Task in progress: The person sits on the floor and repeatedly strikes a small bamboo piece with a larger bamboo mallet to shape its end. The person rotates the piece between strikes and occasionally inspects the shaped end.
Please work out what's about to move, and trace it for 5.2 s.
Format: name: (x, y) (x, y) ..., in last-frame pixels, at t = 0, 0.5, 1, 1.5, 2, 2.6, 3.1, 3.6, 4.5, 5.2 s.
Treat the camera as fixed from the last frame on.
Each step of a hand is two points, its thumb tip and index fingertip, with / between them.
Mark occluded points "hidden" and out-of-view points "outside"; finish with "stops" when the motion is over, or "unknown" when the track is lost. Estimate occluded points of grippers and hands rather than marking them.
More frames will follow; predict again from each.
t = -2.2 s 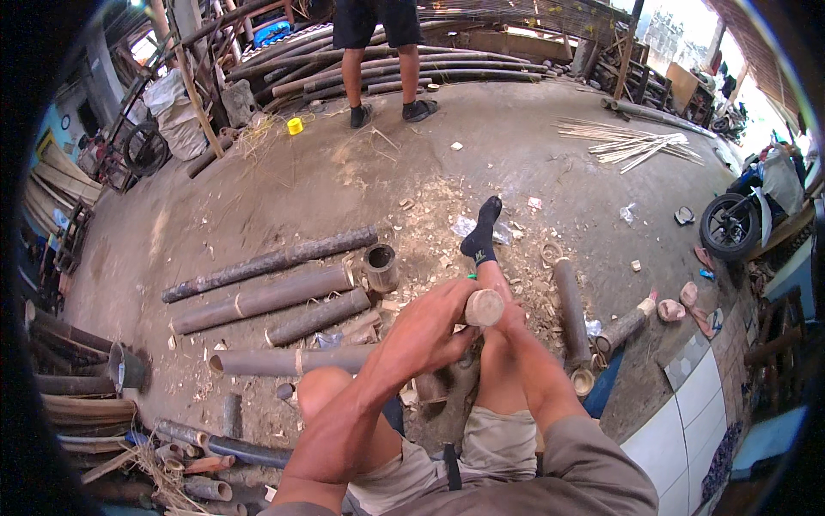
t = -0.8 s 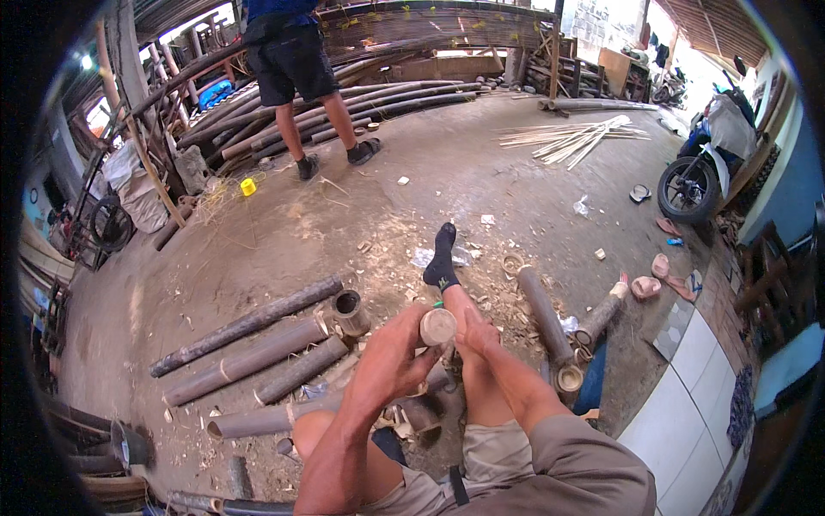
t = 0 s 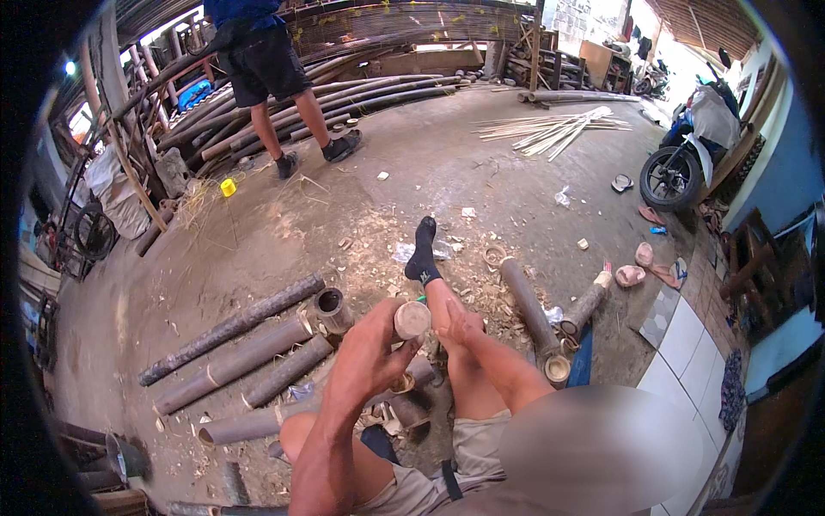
wooden-handled chisel: (411, 321) (415, 318) (411, 318) (415, 319) (414, 311) (377, 319) (371, 325) (379, 343) (413, 431) (420, 449)
long bamboo pole with carved hole: (294, 414) (294, 414) (294, 414) (294, 414) (294, 414) (294, 414) (294, 414) (294, 414) (294, 414) (316, 413)
left hand: (420, 340)/(407, 307) (424, 337)/(411, 303) (420, 337)/(407, 305) (422, 337)/(408, 311) (419, 332)/(407, 301) (390, 339)/(373, 306) (385, 342)/(366, 310) (380, 361)/(370, 331) (354, 395)/(341, 367) (368, 416)/(356, 380)
right hand: (427, 310)/(444, 307) (429, 307)/(446, 304) (429, 305)/(446, 302) (434, 311)/(450, 306) (438, 311)/(454, 304) (421, 303)/(437, 295) (427, 305)/(443, 296) (447, 312)/(460, 300) (418, 435)/(422, 430) (414, 426)/(428, 394)

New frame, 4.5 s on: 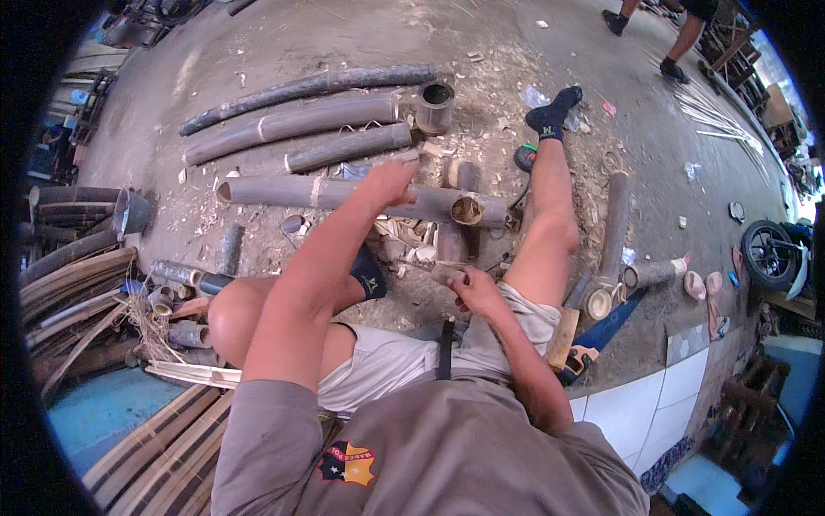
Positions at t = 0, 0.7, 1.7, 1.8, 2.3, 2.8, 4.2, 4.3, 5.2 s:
wooden-handled chisel: (445, 273) (439, 296) stops
long bamboo pole with carved hole: (346, 195) (365, 202) (359, 208) stops
short bamboo tube: (349, 147) (349, 147) (349, 147) (349, 147) (360, 154) (389, 110) (499, 157) stops
left hand: (412, 205)/(415, 170) (411, 234)/(420, 192) (412, 240)/(412, 202) (415, 233)/(412, 197) (357, 172)/(353, 145) (388, 145)/(367, 120) (515, 192)/(496, 151) stops
right hand: (448, 280)/(453, 279) (446, 268)/(477, 247) (447, 277)/(477, 255) (448, 276)/(478, 253) (450, 281)/(481, 259) (445, 275)/(476, 255) (446, 267)/(465, 238) (445, 271)/(461, 240) (441, 325)/(447, 291)

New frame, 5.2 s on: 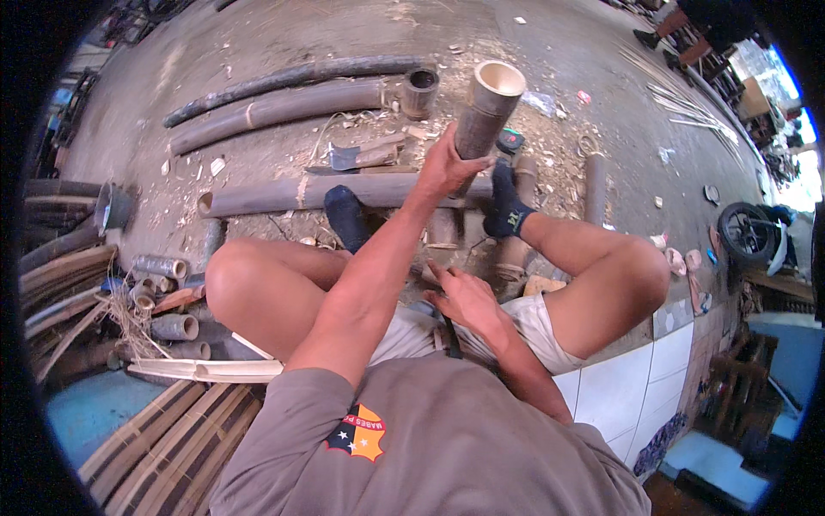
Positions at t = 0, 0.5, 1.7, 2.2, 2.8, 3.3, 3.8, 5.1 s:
long bamboo pole with carved hole: (346, 191) (346, 191) (346, 191) (352, 191) (356, 190) (361, 187) stops
short bamboo tube: (480, 126) (333, 144) (293, 152) stops
wooden-handled carving knife: (366, 157) hidden (470, 163) (507, 204) (474, 224) (445, 230) (473, 229) (475, 217)
left hand: (495, 164)/(474, 127) (330, 128)/(323, 151) (478, 181)/(492, 150) (428, 217)/(429, 178) (430, 213)/(430, 172) (456, 210)/(442, 180) (465, 204)/(445, 180) (466, 197)/(442, 180)
right hand: (432, 297)/(435, 264) (447, 281)/(452, 251) (493, 180)/(456, 183) (495, 198)/(500, 191) (461, 215)/(467, 211) (434, 220)/(442, 219) (458, 226)/(463, 223) (468, 218)/(475, 217)

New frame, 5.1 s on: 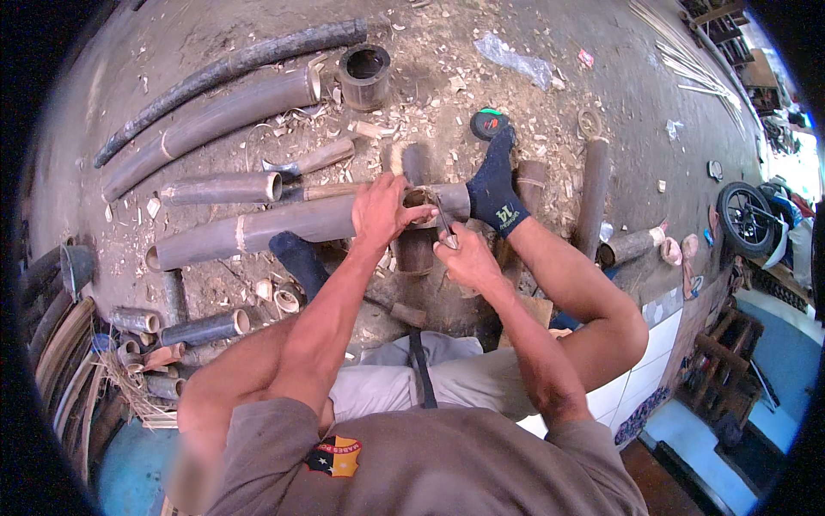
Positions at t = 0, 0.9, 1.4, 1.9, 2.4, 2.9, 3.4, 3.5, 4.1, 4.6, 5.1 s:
wooden-handled carving knife: (447, 232) (459, 215) (434, 218) (385, 233) (444, 254) (476, 166) (393, 156) (397, 157) (474, 163) (394, 148) (458, 158)
left hand: (435, 214)/(404, 189) (437, 208)/(392, 187) (405, 231)/(385, 186) (390, 219)/(381, 199) (404, 229)/(384, 190) (482, 164)/(475, 128) (353, 153)/(405, 152) (359, 151)/(407, 153) (475, 148)/(477, 184) (370, 137)/(416, 146) (447, 137)/(456, 184)
right hand: (439, 244)/(447, 236) (457, 230)/(461, 219) (435, 239)/(439, 221) (379, 207)/(377, 215) (425, 254)/(435, 240) (480, 184)/(473, 149) (342, 141)/(347, 138) (346, 146)/(350, 141) (472, 127)/(475, 122) (365, 130)/(370, 120) (445, 116)/(458, 116)

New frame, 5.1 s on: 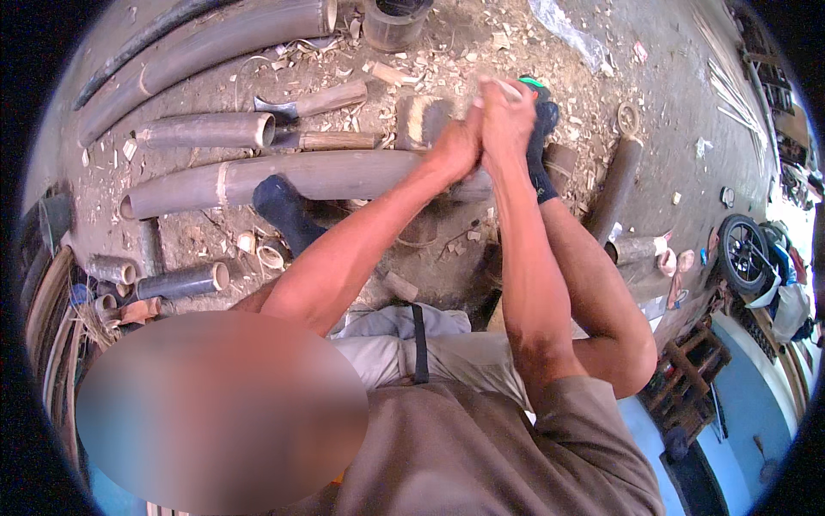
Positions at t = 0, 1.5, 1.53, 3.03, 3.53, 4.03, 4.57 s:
wooden-handled carving knife: (487, 126) (373, 150) (370, 150) (496, 142) (453, 237) (425, 223) (384, 194)
left hand: (481, 102)/(477, 153) (392, 150)/(372, 124) (391, 150)/(368, 125) (468, 106)/(475, 140) (407, 189)/(403, 133) (416, 199)/(406, 140) (416, 172)/(409, 138)
right hand: (482, 77)/(495, 78) (333, 139)/(344, 107) (329, 145)/(339, 113) (496, 118)/(510, 81) (434, 260)/(445, 228) (416, 246)/(426, 222) (390, 158)/(384, 153)

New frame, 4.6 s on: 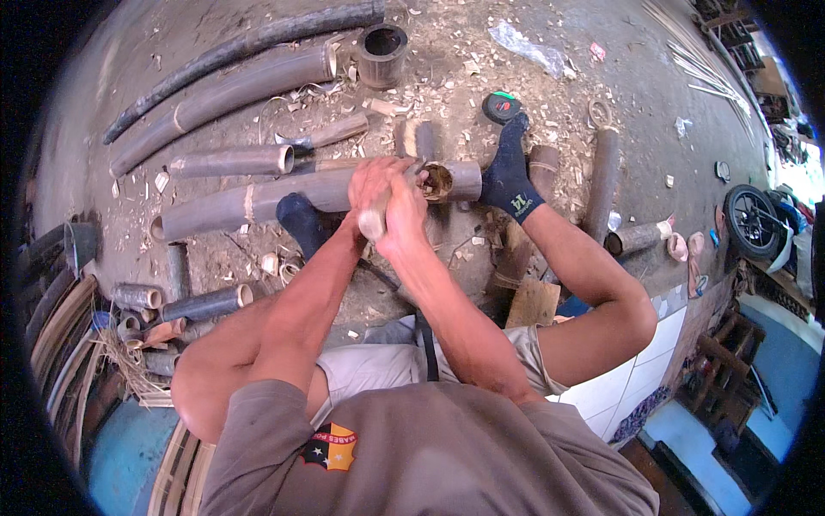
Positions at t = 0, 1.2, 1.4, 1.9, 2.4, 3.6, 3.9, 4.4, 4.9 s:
wooden-handled chisel: (391, 283) (391, 283) (391, 283) (391, 283) (391, 283) (391, 283) (391, 283) (405, 293) (436, 208)
long bamboo pole with carved hole: (313, 192) (313, 192) (310, 194) (311, 194) (313, 193) (305, 198) (304, 197) (300, 207) (300, 207)
wooden-handled carving knife: (389, 203) (462, 198) (467, 176) (431, 222) (415, 219) (460, 267) (462, 278) (469, 285) (469, 285)
left hand: (416, 186)/(407, 160) (445, 182)/(403, 168) (442, 179)/(404, 164) (417, 210)/(396, 168) (414, 207)/(395, 166) (418, 209)/(403, 163) (422, 208)/(406, 164) (408, 300)/(417, 276) (438, 223)/(428, 188)
right hand: (390, 170)/(385, 169) (456, 216)/(461, 211) (466, 201)/(470, 193) (420, 230)/(420, 225) (409, 205)/(402, 211) (459, 286)/(471, 274) (465, 271)/(479, 248) (698, 271)/(701, 246) (556, 190)/(543, 212)

